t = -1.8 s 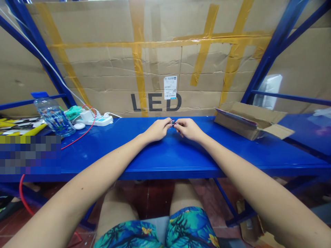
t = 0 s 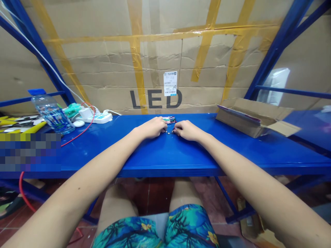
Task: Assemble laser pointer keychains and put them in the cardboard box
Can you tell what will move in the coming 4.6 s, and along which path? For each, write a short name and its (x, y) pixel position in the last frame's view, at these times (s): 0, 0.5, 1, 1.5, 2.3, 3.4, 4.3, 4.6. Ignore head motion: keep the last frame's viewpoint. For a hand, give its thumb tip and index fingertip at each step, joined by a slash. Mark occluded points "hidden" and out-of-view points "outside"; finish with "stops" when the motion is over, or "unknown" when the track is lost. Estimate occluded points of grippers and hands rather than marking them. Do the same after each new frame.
purple laser pointer barrel: (164, 129) (162, 125) (159, 121) (158, 128) (165, 120) (174, 125) (171, 127) (172, 126)
purple carabiner with end cap: (174, 129) (176, 126) (175, 126) (177, 126) (177, 121) hidden (178, 124) (179, 124)
left hand: (163, 130)/(164, 133) (163, 125)/(165, 126) (163, 114)/(166, 122) (163, 122)/(166, 120) (167, 128)/(168, 122) (163, 133)/(163, 134) (168, 122)/(172, 123) (166, 122)/(171, 123)
right hand: (174, 130)/(176, 135) (180, 129)/(174, 129) (177, 128)/(175, 130) (177, 129)/(175, 130) (167, 123)/(171, 121) (175, 121)/(181, 119) (171, 126)/(170, 126) (173, 126)/(171, 125)

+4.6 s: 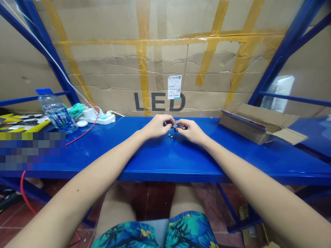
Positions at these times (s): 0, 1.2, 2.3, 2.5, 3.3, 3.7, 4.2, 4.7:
left hand: (169, 125)/(175, 126) (174, 126)/(177, 127) (171, 137)/(173, 139) (170, 134)/(170, 135) (175, 126)/(176, 124) (175, 125)/(175, 125) (174, 125)/(175, 124) (177, 129)/(177, 129)
right hand: (177, 129)/(174, 128) (178, 131)/(177, 131) (178, 129)/(177, 127) (178, 130)/(177, 128) (176, 129)/(177, 128) (175, 130)/(177, 127) (184, 130)/(182, 128) (178, 126)/(180, 126)

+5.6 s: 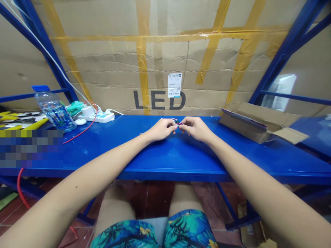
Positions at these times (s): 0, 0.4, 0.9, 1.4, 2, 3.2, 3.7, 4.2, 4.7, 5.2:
purple laser pointer barrel: (174, 127) (175, 125) (175, 125) (175, 127) (178, 124) (174, 120) (177, 124) (177, 124) (175, 124) (177, 127)
left hand: (177, 127)/(176, 131) (177, 124)/(177, 128) (178, 125)/(177, 127) (178, 128)/(175, 128) (178, 125)/(177, 129) (175, 122)/(175, 119) (167, 103)/(177, 106) (158, 100)/(175, 109) (160, 100)/(176, 110) (180, 128)/(180, 126)
right hand: (179, 127)/(181, 129) (177, 126)/(182, 127) (177, 125)/(182, 127) (178, 127)/(183, 128) (181, 124)/(182, 126) (179, 123)/(178, 122) (180, 124)/(181, 128) (180, 125)/(180, 130) (179, 126)/(180, 131) (179, 130)/(179, 124)

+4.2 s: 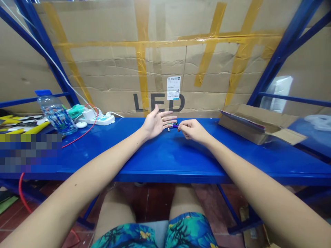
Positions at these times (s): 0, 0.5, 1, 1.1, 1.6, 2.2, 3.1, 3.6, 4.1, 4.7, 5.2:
purple carabiner with end cap: hidden hidden hidden hidden (181, 129) (181, 134) (182, 135) (181, 139) stops
left hand: (158, 103)/(174, 111) (159, 103)/(175, 113) (179, 130)/(179, 128) (178, 130)/(179, 130) (177, 129)/(176, 130) (172, 133)/(171, 135) (166, 132)/(165, 132) (167, 134)/(169, 134) (165, 134)/(167, 137) (165, 127)/(167, 128) (164, 132)/(166, 134)
right hand: (179, 127)/(179, 132) (178, 128)/(179, 133) (178, 132)/(178, 126) (177, 133)/(177, 127) (179, 129)/(183, 135) (182, 133)/(180, 137) (177, 138)/(179, 138) (180, 131)/(181, 134) (177, 133)/(175, 134) (171, 136)/(169, 137) (175, 135)/(170, 138)

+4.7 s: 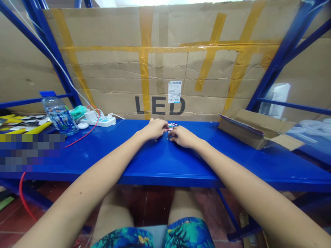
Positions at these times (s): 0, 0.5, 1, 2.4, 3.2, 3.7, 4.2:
left hand: (165, 130)/(167, 130) (165, 135)/(166, 137) (167, 139)/(166, 140) (165, 130)/(168, 131) (171, 139)/(171, 140) (169, 142)/(172, 141) (175, 131)/(176, 131)
right hand: (172, 139)/(169, 139) (175, 138)/(170, 141) (176, 137)/(173, 139) (172, 138)/(171, 139) (176, 138)/(175, 139) (176, 136)/(175, 136) (179, 123)/(177, 123)

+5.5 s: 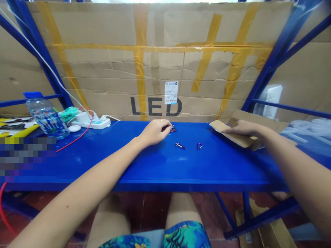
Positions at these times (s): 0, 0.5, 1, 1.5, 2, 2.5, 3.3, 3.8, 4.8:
small open cardboard box: (243, 132) (234, 125) (227, 128) (228, 126) (226, 126) stops
left hand: (170, 127)/(172, 130) (188, 131)/(190, 133) (210, 135)/(209, 135) (206, 127)/(208, 127) (203, 134)/(206, 139) (210, 136)/(211, 137) (210, 121)/(212, 126) (208, 132)/(210, 132) (207, 132)/(208, 136)
right hand: (223, 131)/(233, 134) (216, 138)/(218, 140) (213, 142)/(216, 142) (224, 144)/(225, 148) (225, 145)/(224, 150) (226, 145)/(225, 150) (224, 142)/(225, 148) (226, 144)/(226, 150) (225, 145)/(225, 150)

